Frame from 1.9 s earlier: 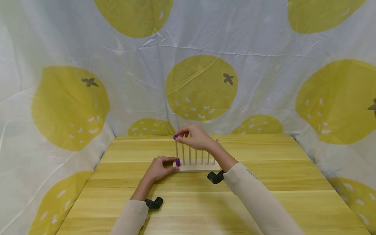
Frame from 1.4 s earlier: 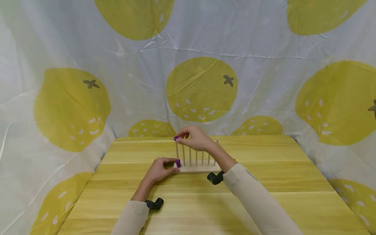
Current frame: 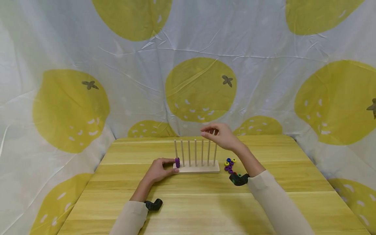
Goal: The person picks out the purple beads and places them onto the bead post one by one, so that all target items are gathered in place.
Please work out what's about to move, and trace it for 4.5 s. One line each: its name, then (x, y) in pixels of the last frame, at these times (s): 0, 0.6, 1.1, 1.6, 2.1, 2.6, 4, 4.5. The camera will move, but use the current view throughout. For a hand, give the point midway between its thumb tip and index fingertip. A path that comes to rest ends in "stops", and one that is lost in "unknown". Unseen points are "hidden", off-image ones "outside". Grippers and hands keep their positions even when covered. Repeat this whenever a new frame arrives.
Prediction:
purple bead: (231, 164) (231, 164) (231, 164) (231, 164) (231, 164) (231, 164) (231, 148) (224, 136)
right hand: (197, 134) (220, 143) (228, 152) (232, 157) (230, 163) (229, 164) (227, 149) (221, 139)

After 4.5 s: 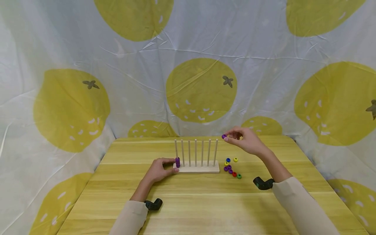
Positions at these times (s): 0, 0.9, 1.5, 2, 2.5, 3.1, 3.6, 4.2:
purple bead: (224, 136) (199, 133) (182, 136) (176, 138) (177, 157) stops
right hand: (221, 139) (195, 135) (179, 138) (171, 141) (172, 141) (183, 139) (202, 135) (222, 141)

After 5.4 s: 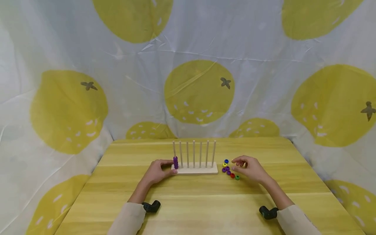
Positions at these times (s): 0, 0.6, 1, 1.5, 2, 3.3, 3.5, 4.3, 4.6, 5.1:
purple bead: (229, 173) (229, 173) (228, 172) (229, 172) (230, 170) (226, 145) (223, 141) (202, 135) (192, 135) (180, 136)
right hand: (229, 166) (226, 171) (224, 172) (226, 173) (227, 171) (223, 148) (220, 143) (199, 137) (189, 138) (177, 139)

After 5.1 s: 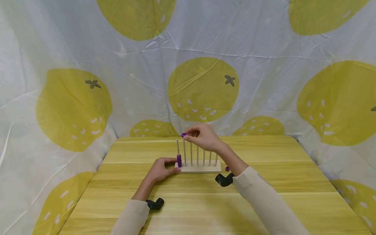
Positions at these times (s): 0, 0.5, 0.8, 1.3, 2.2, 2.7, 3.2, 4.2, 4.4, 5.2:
purple bead: (184, 134) (179, 137) (178, 137) (178, 149) (179, 154) stops
right hand: (180, 137) (175, 139) (174, 140) (173, 141) (192, 135) (213, 133) (227, 142) (232, 160) (231, 161) (229, 165)

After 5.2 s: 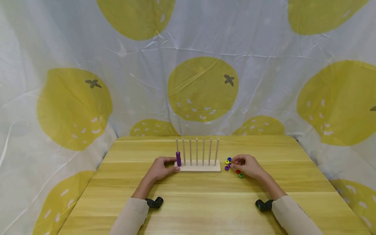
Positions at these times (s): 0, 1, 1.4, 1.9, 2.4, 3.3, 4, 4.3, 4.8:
purple bead: (230, 165) (230, 165) (232, 162) (233, 150) (228, 139) (205, 131) (186, 135) (179, 135) (177, 137)
right hand: (228, 165) (227, 166) (228, 164) (229, 153) (224, 141) (201, 133) (181, 136) (174, 137) (172, 140)

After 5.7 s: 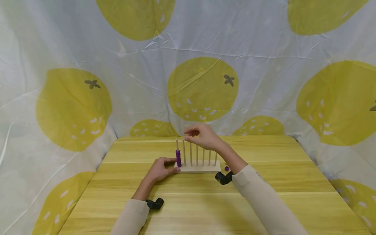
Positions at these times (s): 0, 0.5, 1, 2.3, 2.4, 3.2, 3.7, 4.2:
purple bead: (227, 168) (227, 168) (227, 168) (227, 168) (227, 168) (227, 167) (229, 162) (230, 150)
right hand: (180, 137) (200, 134) (220, 139) (225, 168) (225, 168) (224, 170) (226, 165) (226, 152)

